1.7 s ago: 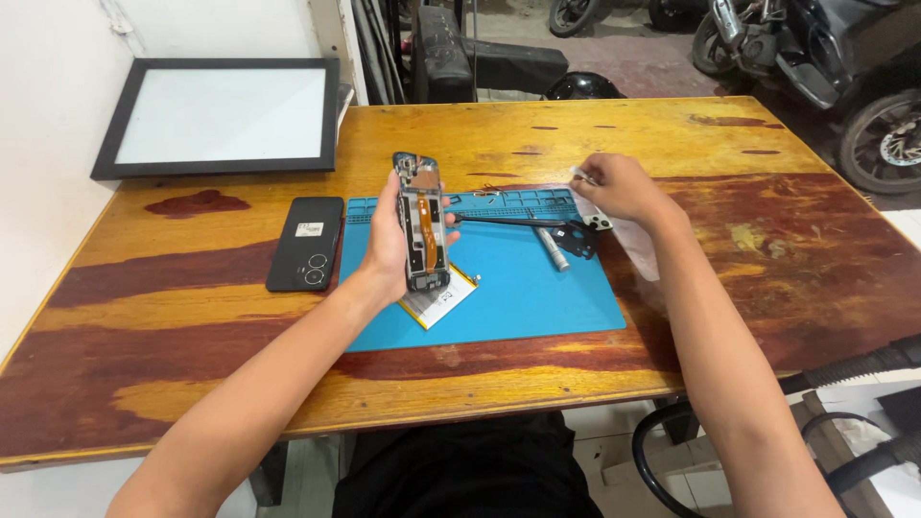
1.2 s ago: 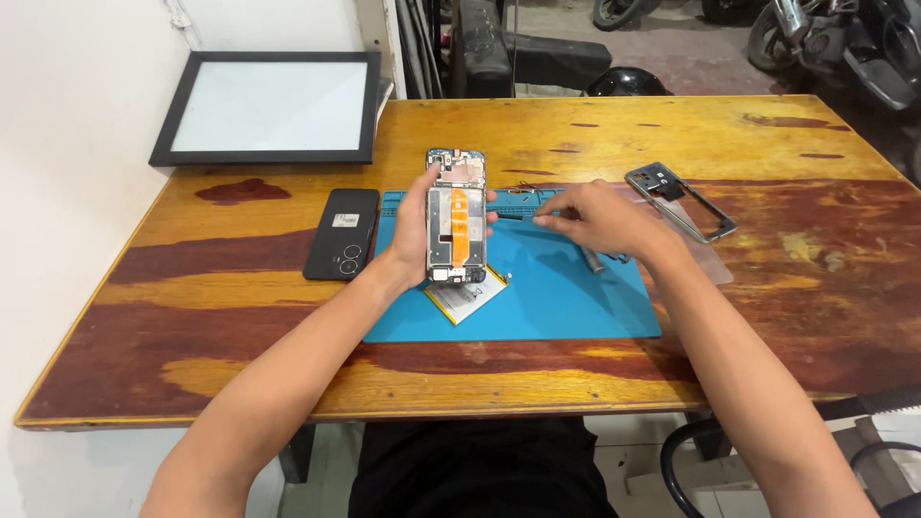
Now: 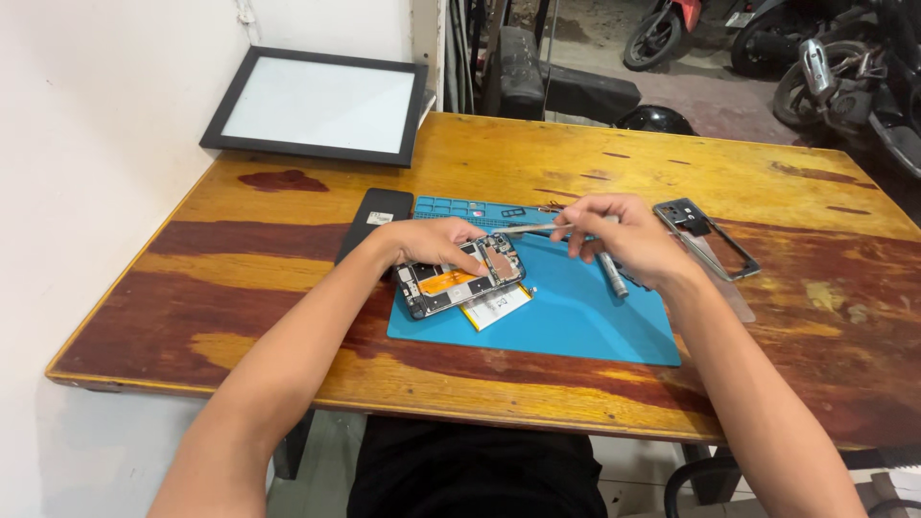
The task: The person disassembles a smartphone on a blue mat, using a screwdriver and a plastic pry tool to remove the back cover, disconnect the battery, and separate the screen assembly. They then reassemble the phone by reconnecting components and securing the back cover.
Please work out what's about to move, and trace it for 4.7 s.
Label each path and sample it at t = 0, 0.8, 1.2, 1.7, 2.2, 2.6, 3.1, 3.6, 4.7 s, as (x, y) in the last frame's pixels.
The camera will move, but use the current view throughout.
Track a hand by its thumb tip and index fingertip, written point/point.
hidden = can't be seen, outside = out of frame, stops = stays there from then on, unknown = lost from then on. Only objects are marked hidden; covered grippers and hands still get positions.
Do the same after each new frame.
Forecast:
opened smartphone with orange flex cable: (459, 276) (459, 278) (457, 277) (458, 277) (458, 276) (459, 276) (457, 275) (459, 274) (431, 207)
thin silver pry tool: (538, 227) (539, 252) (545, 253) (548, 258) (549, 259) (552, 254) (555, 249) (561, 242) (594, 257)
left hand: (485, 275)/(498, 265) (485, 277)/(493, 269) (486, 275)/(493, 268) (486, 274)/(495, 266) (487, 275)/(495, 266) (489, 271)/(498, 262) (494, 252)/(496, 259) (476, 259)/(497, 249) (434, 165)/(440, 169)
right hand: (571, 214)/(562, 225) (555, 256)/(550, 259) (556, 256)/(546, 250) (557, 263)/(546, 256) (556, 266)/(548, 260) (558, 263)/(552, 258) (563, 254)/(559, 254) (570, 247)/(567, 247) (510, 313)/(492, 275)

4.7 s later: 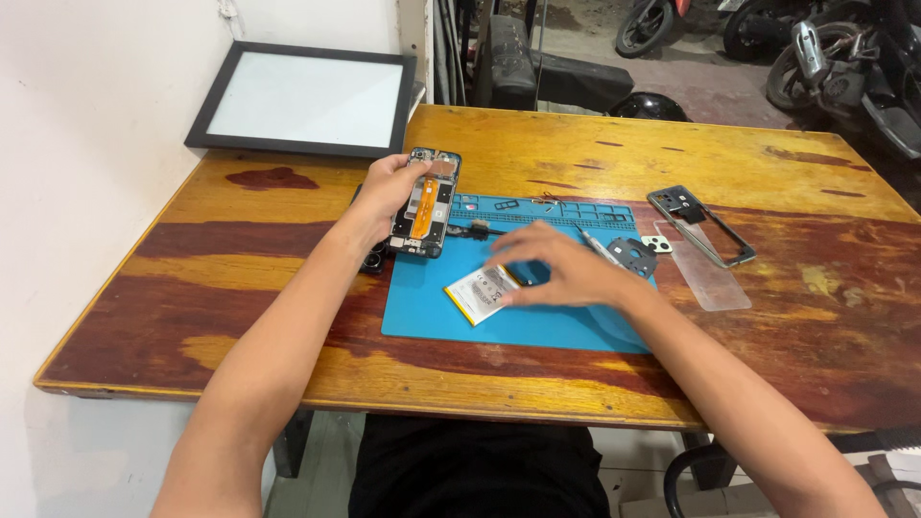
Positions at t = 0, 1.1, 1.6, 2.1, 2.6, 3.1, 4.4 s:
opened smartphone with orange flex cable: (424, 203) (431, 281) (438, 276) (442, 268) (442, 281) (444, 280) (451, 280)
white phone battery with yellow edges: (484, 291) (519, 242) stops
black long-handled brush: (504, 233) (548, 214) (547, 195) (531, 236) (530, 242) (542, 266) (549, 271)
left hand: (427, 160)/(433, 164) (466, 267)/(475, 251) (472, 245)/(476, 246) (471, 232)/(475, 234) (482, 248)/(484, 252) (480, 234)/(480, 242) (494, 270)/(479, 261)
right hand: (506, 308)/(487, 269) (565, 233)/(571, 225) (581, 187)/(590, 200) (539, 223)/(566, 240) (539, 231)/(563, 240) (555, 253)/(589, 259) (556, 260)/(585, 269)

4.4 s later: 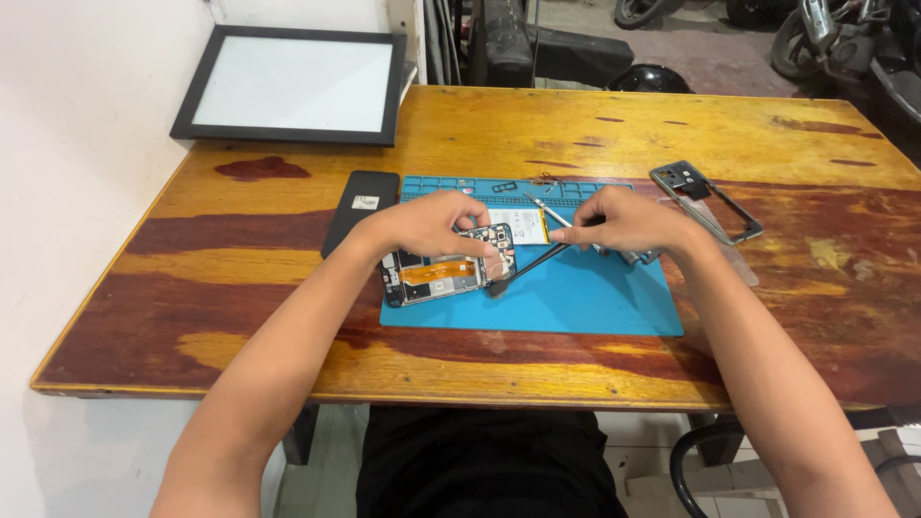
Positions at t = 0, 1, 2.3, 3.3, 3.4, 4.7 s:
opened smartphone with orange flex cable: (449, 268) (448, 267) (449, 267) (448, 253) (449, 248) (438, 269)
black long-handled brush: (547, 256) (547, 265) (540, 240) (535, 226) stops
left hand: (493, 256)/(478, 247) (495, 254)/(469, 247) (496, 254)/(480, 249) (489, 205)/(480, 228) (483, 205)/(478, 220) (469, 229)/(450, 246)
right hand: (556, 244)/(587, 252) (554, 256)/(585, 265) (553, 231)/(578, 243) (553, 223)/(581, 220) (554, 221)/(582, 217) (550, 216)/(595, 229)

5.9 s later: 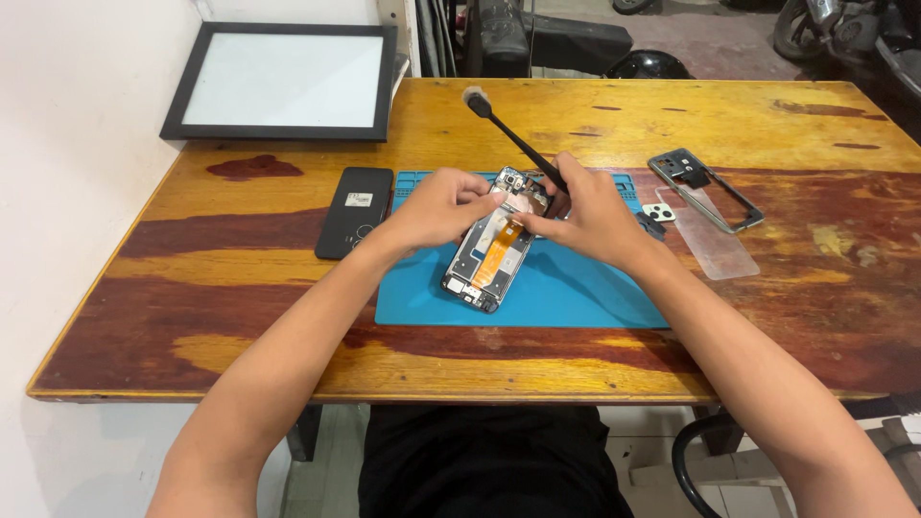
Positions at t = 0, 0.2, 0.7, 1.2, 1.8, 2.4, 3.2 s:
opened smartphone with orange flex cable: (497, 240) (496, 239) (493, 240) (479, 241) (451, 248) stops
black long-handled brush: (521, 145) (527, 134) (523, 147) (495, 192) (531, 198) (524, 206) (504, 213)
left hand: (503, 197)/(499, 215) (503, 199)/(495, 219) (514, 199)/(507, 198) (502, 203)/(503, 189) (457, 207)/(436, 195) stops
right hand: (517, 223)/(556, 194) (515, 219)/(556, 190) (511, 222)/(550, 191) (502, 222)/(528, 190) (548, 188)/(580, 209) (540, 196)/(573, 213) (519, 213)/(556, 226)

